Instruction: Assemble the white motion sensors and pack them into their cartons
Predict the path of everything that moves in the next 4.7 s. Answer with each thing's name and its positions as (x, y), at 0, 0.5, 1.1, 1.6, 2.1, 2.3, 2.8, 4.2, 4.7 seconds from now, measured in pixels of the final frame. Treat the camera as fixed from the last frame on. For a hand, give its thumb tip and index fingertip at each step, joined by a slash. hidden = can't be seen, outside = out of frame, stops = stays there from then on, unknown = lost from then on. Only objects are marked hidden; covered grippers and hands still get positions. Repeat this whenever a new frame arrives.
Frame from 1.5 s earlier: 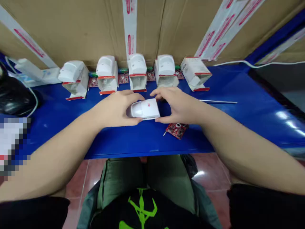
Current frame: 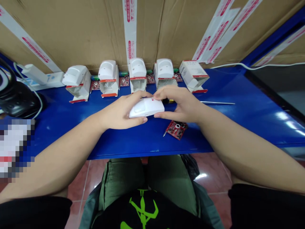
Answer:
white motion sensor front cover: (147, 107) (148, 103) (206, 61) (198, 65) (197, 61) (197, 61) hidden (158, 85) (159, 86)
left hand: (147, 120)/(152, 100) (153, 115)/(144, 85) (119, 93)/(120, 90) (114, 105)/(117, 101) (123, 108)/(128, 108) (124, 107)/(128, 109) (123, 106)/(127, 106) (119, 109)/(126, 107) (120, 108)/(123, 111)
right hand: (154, 119)/(154, 106) (147, 128)/(142, 96) (195, 77)/(202, 55) (190, 77)/(195, 61) (190, 85)/(193, 84) (195, 74)/(198, 68) unknown

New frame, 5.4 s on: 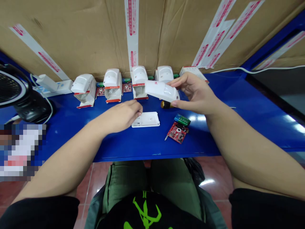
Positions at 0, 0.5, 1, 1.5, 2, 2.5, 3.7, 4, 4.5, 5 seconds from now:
white motion sensor front cover: (162, 91) (161, 92) (156, 108) (146, 119) (145, 119) (145, 119) (145, 117) stops
left hand: (137, 112)/(138, 115) (148, 114)/(150, 115) (137, 112)/(137, 108) (137, 130)/(145, 112) (134, 127)/(144, 114) (135, 128)/(145, 114) (138, 125)/(144, 114) (138, 125)/(144, 113) (137, 127)/(144, 114) (133, 127)/(144, 113)
right hand: (167, 107)/(168, 90) (167, 107)/(169, 91) (166, 117)/(165, 104) (154, 129)/(151, 119) (154, 129)/(152, 120) (154, 129)/(150, 119) (154, 126)/(146, 114) (154, 126)/(146, 114) stops

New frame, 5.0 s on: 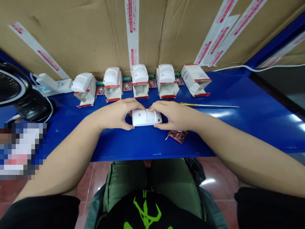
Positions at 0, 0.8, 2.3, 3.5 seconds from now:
white motion sensor front cover: (146, 117) (146, 117) (189, 76) (200, 69)
left hand: (133, 126)/(144, 113) (140, 127)/(144, 114) (135, 120)/(138, 98) (136, 121)/(138, 109)
right hand: (155, 125)/(148, 115) (152, 127)/(146, 115) (186, 88)/(193, 78) (168, 141)/(170, 119)

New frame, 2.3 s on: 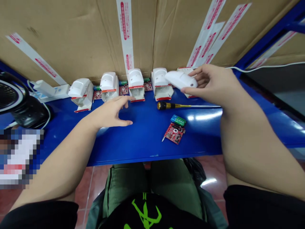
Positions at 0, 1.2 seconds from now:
white motion sensor front cover: (181, 80) (191, 73)
left hand: (132, 123)/(135, 101) (133, 124)/(135, 112)
right hand: (180, 91)/(185, 80) (164, 142)/(166, 120)

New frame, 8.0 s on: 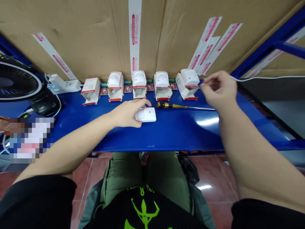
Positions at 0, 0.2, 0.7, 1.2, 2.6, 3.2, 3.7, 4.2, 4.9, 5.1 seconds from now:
white motion sensor front cover: (146, 114) (146, 113) (130, 101) (127, 104) (125, 105) stops
white sensor back plate: hidden hidden (145, 115) (148, 109) (149, 107) (150, 107) (144, 126) stops
red circuit board with battery: (104, 91) (104, 91) (104, 91) (104, 91) (104, 90) (95, 76) (114, 84) (141, 99) (148, 109) (148, 111)
left hand: (138, 122)/(149, 107) (141, 122)/(149, 108) (128, 111)/(132, 95) (127, 113)/(127, 98) (107, 95)/(106, 94) (92, 74)/(88, 66) (108, 74)/(96, 70) (138, 101)/(133, 92) (144, 117)/(139, 116) (144, 120)/(140, 118)

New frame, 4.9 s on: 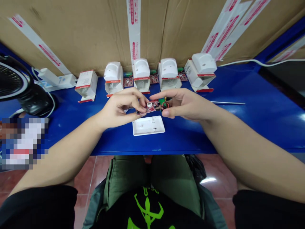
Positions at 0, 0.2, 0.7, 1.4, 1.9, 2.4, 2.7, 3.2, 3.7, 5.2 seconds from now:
white sensor back plate: (149, 126) (149, 126) (147, 129) (148, 127) (150, 126) (151, 126) (151, 126) (151, 126) (151, 126) (148, 113)
red circuit board with battery: (152, 106) (153, 109) (152, 121) (150, 123) (147, 123) (147, 124) (147, 124) (147, 124) (147, 124) (144, 118)
left hand: (147, 117)/(142, 116) (147, 120)/(143, 118) (136, 138)/(147, 114) (141, 136)/(152, 113) (141, 132)/(150, 117) (142, 134)/(152, 125) (142, 134)/(150, 126) (143, 134)/(150, 126) (143, 135)/(150, 126) (150, 118)/(150, 115)
right hand: (157, 117)/(150, 103) (158, 119)/(152, 105) (161, 129)/(156, 116) (159, 131)/(155, 119) (158, 131)/(152, 119) (161, 127)/(153, 116) (162, 126)/(154, 119) (162, 127)/(158, 121) (162, 127)/(156, 120) (152, 118)/(151, 114)

